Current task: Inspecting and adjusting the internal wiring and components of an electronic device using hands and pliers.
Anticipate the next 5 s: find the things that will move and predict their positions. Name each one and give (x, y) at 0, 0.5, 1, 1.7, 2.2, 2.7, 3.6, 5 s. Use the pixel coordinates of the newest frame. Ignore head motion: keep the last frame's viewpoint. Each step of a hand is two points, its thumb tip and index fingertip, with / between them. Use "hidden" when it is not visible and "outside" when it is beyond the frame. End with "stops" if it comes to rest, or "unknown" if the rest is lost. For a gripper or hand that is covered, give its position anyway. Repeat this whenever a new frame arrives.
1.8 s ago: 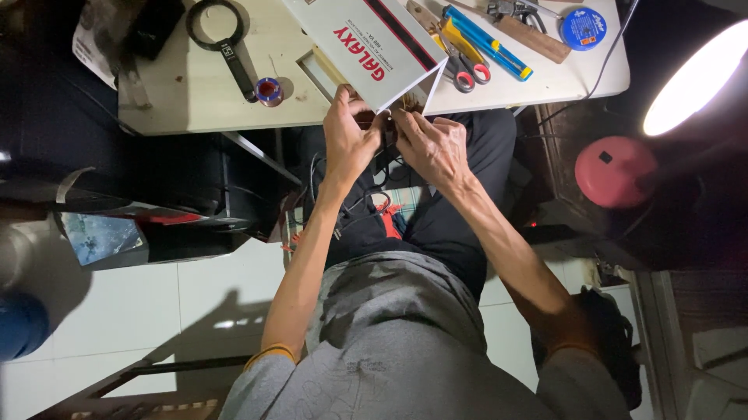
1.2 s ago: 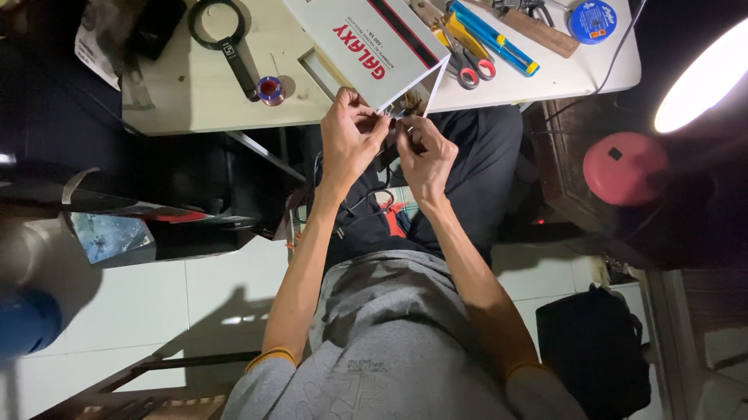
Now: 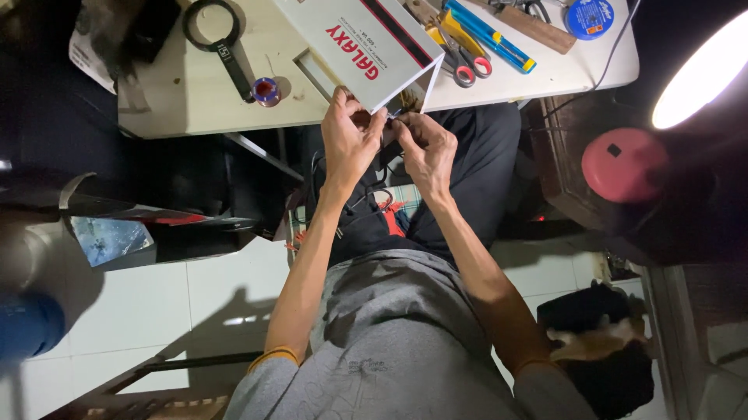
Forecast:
left hand: (384, 110)/(365, 94) (385, 110)/(365, 99) (384, 114)/(365, 106) (383, 127)/(364, 118) (388, 138)/(366, 121) (379, 132)/(361, 121) (385, 135)/(363, 121) (383, 109)/(359, 106)
right hand: (397, 123)/(398, 123) (398, 118)/(398, 119) (407, 110)/(408, 115) (397, 133)/(394, 127) (393, 133)/(392, 149) (398, 143)/(387, 134) (390, 139)/(389, 140) (404, 128)/(401, 115)

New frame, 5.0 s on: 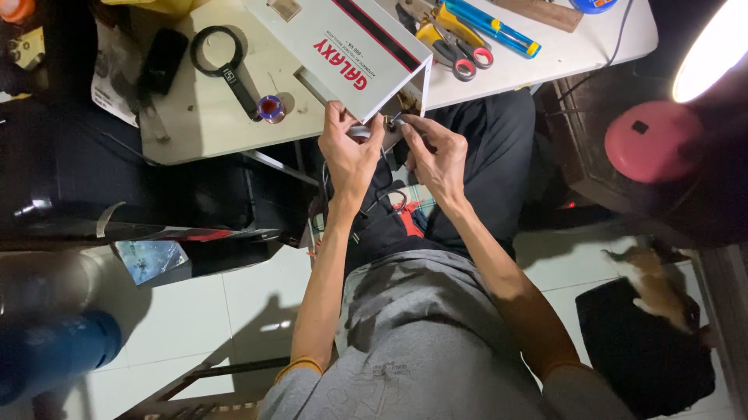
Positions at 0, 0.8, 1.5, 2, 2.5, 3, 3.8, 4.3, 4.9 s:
left hand: (382, 114)/(358, 113) (383, 112)/(363, 100) (387, 112)/(364, 98) (383, 112)/(358, 94) (382, 116)/(360, 108) stops
right hand: (406, 130)/(402, 118) (402, 133)/(406, 121) (402, 129)/(405, 127) (398, 124)/(405, 134) (391, 127)/(401, 140) (393, 125)/(403, 140) (390, 138)/(387, 130) (386, 126)/(387, 129) (381, 126)/(392, 127)

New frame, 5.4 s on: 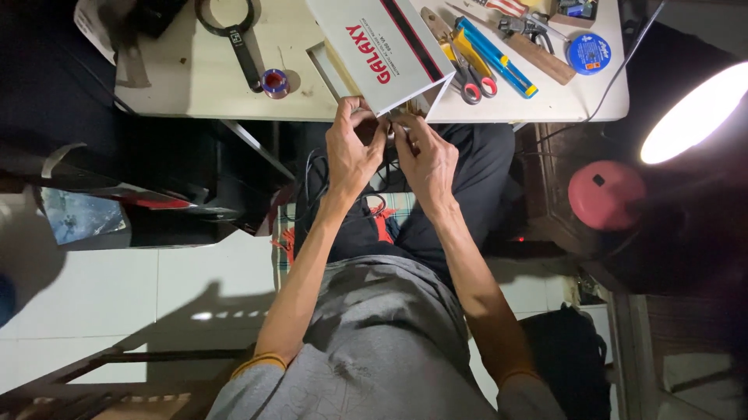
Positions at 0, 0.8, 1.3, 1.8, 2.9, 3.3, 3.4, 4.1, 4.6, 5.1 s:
left hand: (387, 122)/(369, 106) (389, 122)/(373, 107) (387, 120)/(370, 106) (385, 118)/(368, 105) (393, 148)/(377, 131) (392, 149)/(374, 130) (390, 148)/(375, 130) (389, 149)/(388, 152) stops
right hand: (398, 127)/(397, 121) (399, 130)/(395, 126) (404, 136)/(413, 123) (392, 136)/(405, 124) (394, 153)/(396, 149) (399, 152)/(400, 153) (400, 151)/(400, 154) (407, 165)/(400, 170) (399, 166)/(411, 146) (412, 159)/(403, 167)

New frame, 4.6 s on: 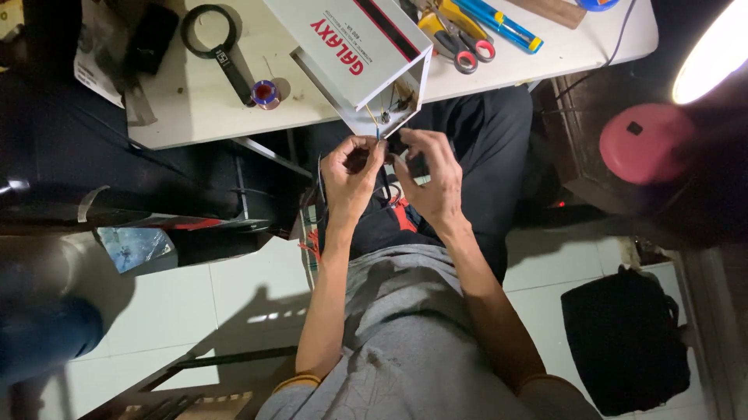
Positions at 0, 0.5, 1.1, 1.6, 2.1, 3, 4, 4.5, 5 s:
left hand: (386, 143)/(385, 150) (382, 139)/(381, 145) (382, 143)/(379, 145) (372, 144)/(368, 139) (367, 146)/(364, 143) (363, 141)/(368, 139) (367, 139)/(365, 141) (364, 139)/(368, 145) (361, 143)/(366, 152)
right hand: (397, 155)/(404, 132) (411, 145)/(403, 154) (393, 146)/(391, 146) (388, 149)/(386, 151) (386, 141)/(383, 136) (376, 132)/(369, 128) (370, 128)/(372, 126) (374, 128)/(371, 123) (374, 131)/(377, 127)

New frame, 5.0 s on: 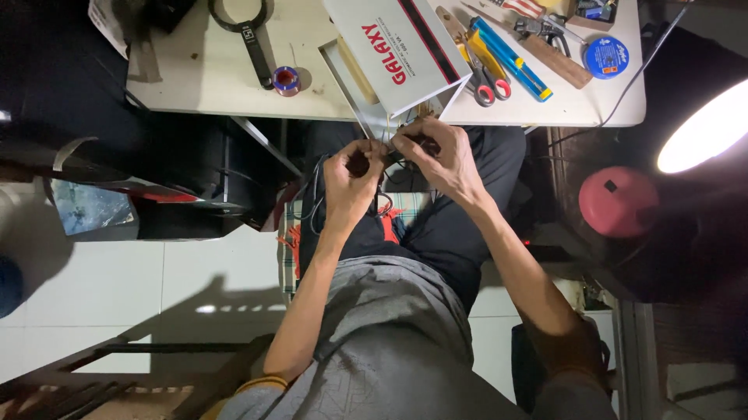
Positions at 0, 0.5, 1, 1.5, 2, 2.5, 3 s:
black power cord with plug: (380, 198) (380, 198) (381, 199) (379, 201) (381, 200) (366, 204) (359, 211)
left hand: (378, 151)/(381, 160) (378, 153)/(384, 161) (380, 153)/(382, 158) (376, 153)/(377, 162) (383, 163)/(383, 168) (362, 166)/(360, 162) (343, 170)/(339, 145)
right hand: (396, 143)/(398, 139) (396, 146)/(393, 137) (393, 143)/(393, 141) (396, 139)/(398, 144) (398, 142)/(398, 134) (369, 224)/(363, 210) (363, 232)/(359, 231)

